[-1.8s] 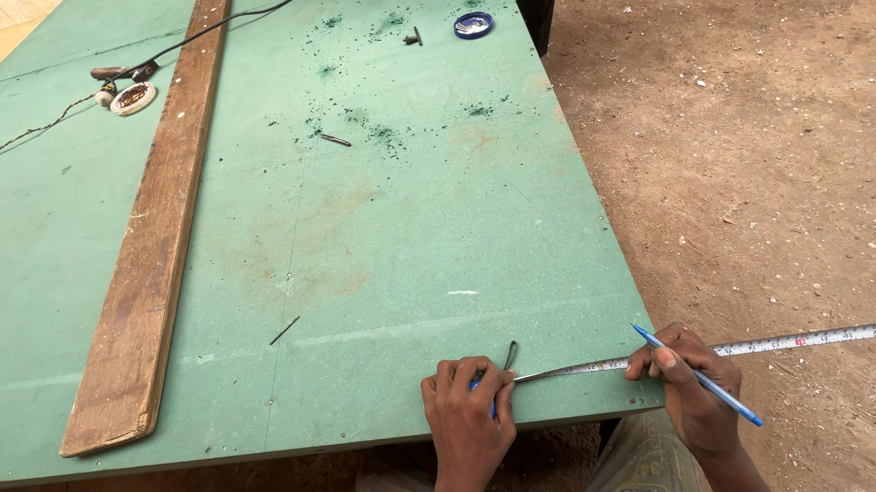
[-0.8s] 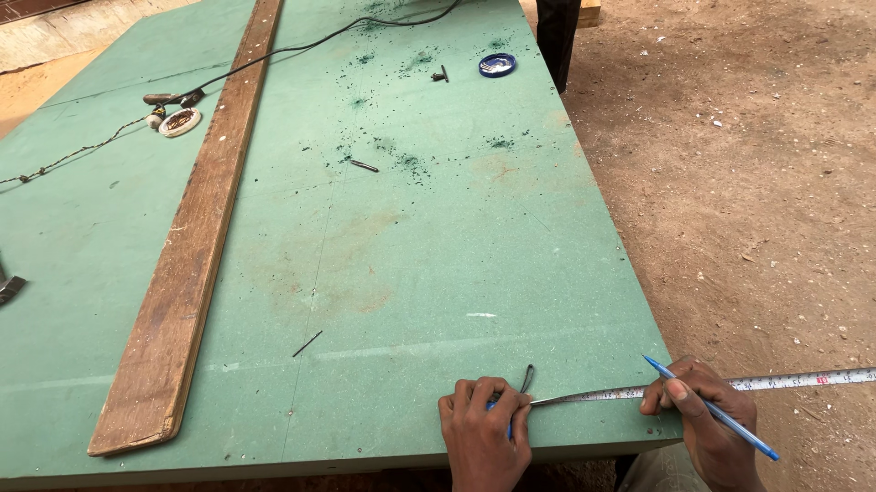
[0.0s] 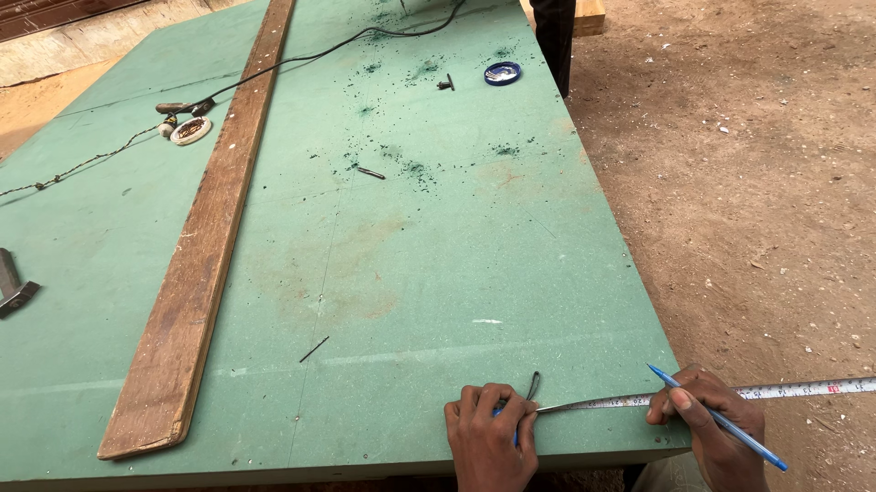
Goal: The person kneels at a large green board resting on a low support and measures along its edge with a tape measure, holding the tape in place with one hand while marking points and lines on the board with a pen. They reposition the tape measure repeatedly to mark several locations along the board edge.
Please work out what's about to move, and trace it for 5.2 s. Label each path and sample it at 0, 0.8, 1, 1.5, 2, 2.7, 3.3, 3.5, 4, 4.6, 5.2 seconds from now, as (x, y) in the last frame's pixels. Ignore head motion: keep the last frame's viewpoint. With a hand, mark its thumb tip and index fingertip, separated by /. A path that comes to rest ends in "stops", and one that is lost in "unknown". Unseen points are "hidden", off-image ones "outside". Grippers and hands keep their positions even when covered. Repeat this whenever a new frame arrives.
blue ballpoint pen: (717, 417) (719, 419) (718, 419) (717, 415) (714, 406) (694, 414) (657, 424) (686, 428) (686, 434) (727, 425) (735, 428)
right hand: (681, 389)/(669, 405) (682, 391)/(671, 408) (682, 391)/(670, 408) (679, 388)/(668, 403) (688, 382)/(663, 374) (695, 390)/(649, 369) (626, 422)/(619, 414) (640, 418)/(636, 410) (640, 423)/(652, 427) (678, 419)/(683, 411) (691, 417)/(694, 406)

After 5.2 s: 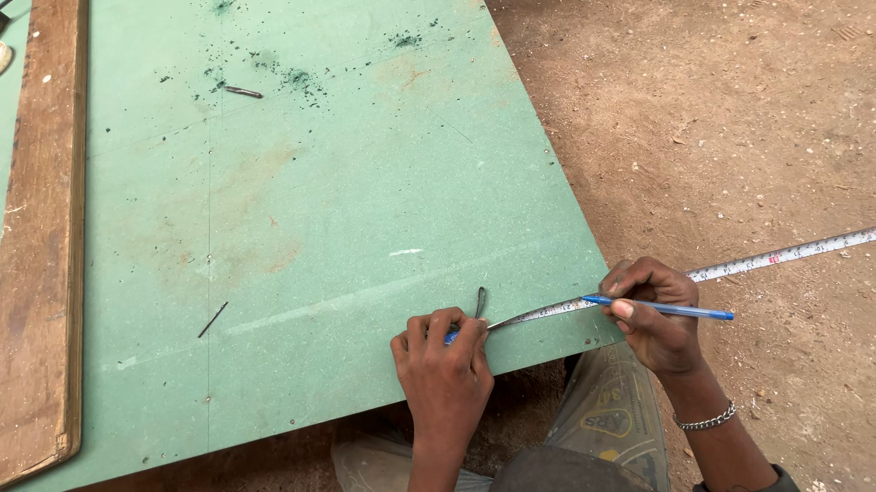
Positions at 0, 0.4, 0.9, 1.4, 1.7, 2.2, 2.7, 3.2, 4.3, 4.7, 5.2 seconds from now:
blue ballpoint pen: (657, 307) (654, 308) (653, 307) (655, 308) (655, 310) (642, 316) (617, 325) (616, 323) (651, 318) (646, 315) (626, 319)
right hand: (618, 305)/(620, 294) (615, 306)/(617, 296) (615, 305)/(615, 294) (617, 306)/(617, 295) (617, 307)/(618, 296) (594, 321)/(593, 316) (569, 322)/(569, 319) (574, 321)/(574, 320) (603, 308)/(600, 302) (598, 313)/(593, 311) (581, 319)/(581, 317)

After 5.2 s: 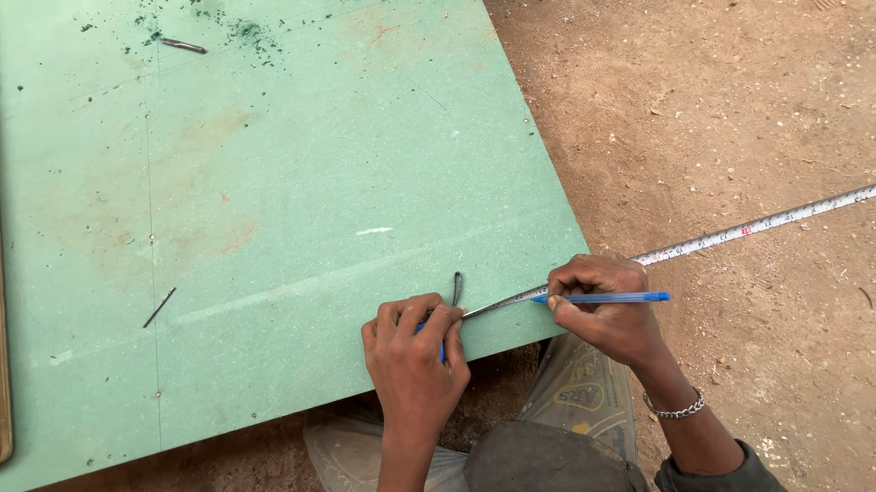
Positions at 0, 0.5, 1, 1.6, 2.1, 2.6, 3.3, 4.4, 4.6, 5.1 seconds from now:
blue tape measure: (433, 333) (432, 334) (433, 334) (433, 333) (432, 333) (433, 332) (434, 332) (333, 350) (314, 354) (313, 356)
blue ballpoint pen: (601, 298) (598, 300) (599, 300) (604, 301) (600, 300) (614, 290) (590, 299) (633, 288) (636, 286) (630, 291)
left hand: (452, 323)/(455, 313) (452, 324)/(455, 314) (453, 323)/(456, 315) (454, 322)/(457, 314) (453, 322)/(456, 314) (453, 321)/(456, 313) (454, 319)/(456, 311) (353, 330)/(352, 320) (342, 329)/(337, 320) (338, 331)/(336, 324)
right hand: (556, 299)/(556, 297) (555, 299)/(554, 295) (557, 297)/(557, 295) (563, 296)/(559, 294) (561, 296)/(559, 294) (564, 290)/(563, 292) (547, 300)/(546, 294) (589, 284)/(587, 275) (594, 279)/(593, 268) (590, 287)/(586, 281)

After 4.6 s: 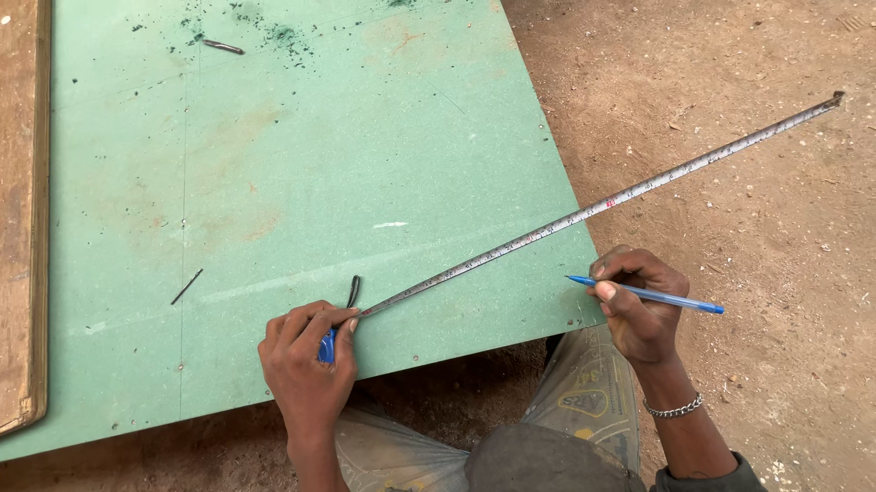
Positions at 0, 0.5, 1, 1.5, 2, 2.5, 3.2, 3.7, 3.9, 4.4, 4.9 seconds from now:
blue tape measure: (327, 343) (326, 344) (519, 442) (605, 429) (606, 293) (605, 286) (609, 283) stops
blue ballpoint pen: (645, 294) (639, 299) (539, 428) (616, 432) (630, 301) (629, 292) stops
left hand: (355, 321)/(351, 312) (352, 323)/(350, 316) (502, 416)/(505, 412) (461, 413)/(463, 414) (431, 335)/(419, 321) (443, 314)/(442, 300) (443, 311)/(444, 305) stops
right hand: (603, 285)/(602, 275) (598, 293)/(595, 287) (504, 435)/(479, 382) (568, 439)/(549, 415) (586, 299)/(581, 287) (581, 292)/(582, 274) (597, 294)/(585, 278) (603, 291)/(589, 274) (605, 292)/(591, 277) (600, 289)/(587, 277) (596, 290)/(587, 277)

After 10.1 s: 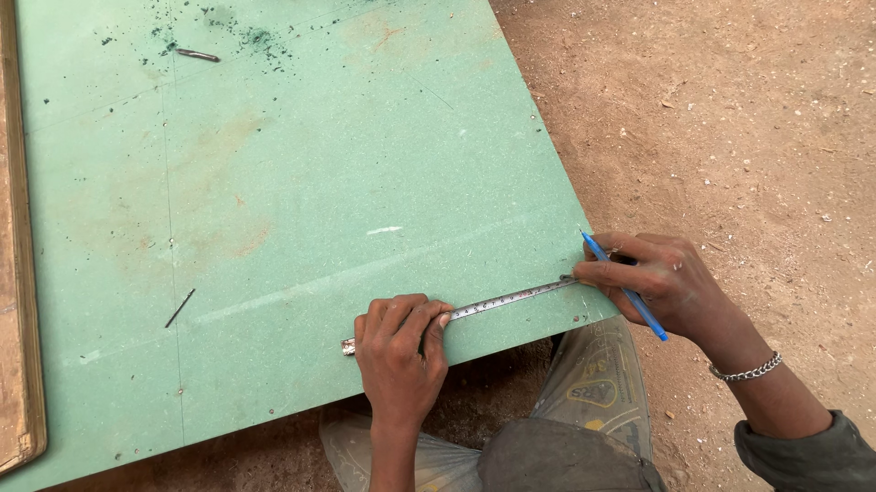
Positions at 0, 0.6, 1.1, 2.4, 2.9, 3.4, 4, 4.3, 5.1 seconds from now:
blue tape measure: (609, 272) (608, 270) (608, 270) (451, 417) (469, 418) (452, 422) (352, 403) (354, 401) (334, 405)
blue ballpoint pen: (624, 286) (621, 284) (620, 282) (657, 378) (663, 396) (716, 346) (670, 328) (681, 320) (589, 344)
left hand: (446, 313)/(445, 308) (444, 313)/(444, 308) (443, 316)/(443, 309) (475, 411)/(479, 372) (479, 412)/(486, 394) (476, 394)/(460, 389) (374, 378)/(373, 365) (376, 374)/(377, 363) (355, 380)/(361, 368)
right hand: (590, 286)/(578, 273) (591, 286)/(579, 274) (587, 285)/(576, 273) (607, 367)/(612, 341) (617, 394)/(617, 392) (663, 315)/(672, 322) (617, 296)/(629, 290) (631, 289)/(633, 277) (546, 341)/(538, 323)

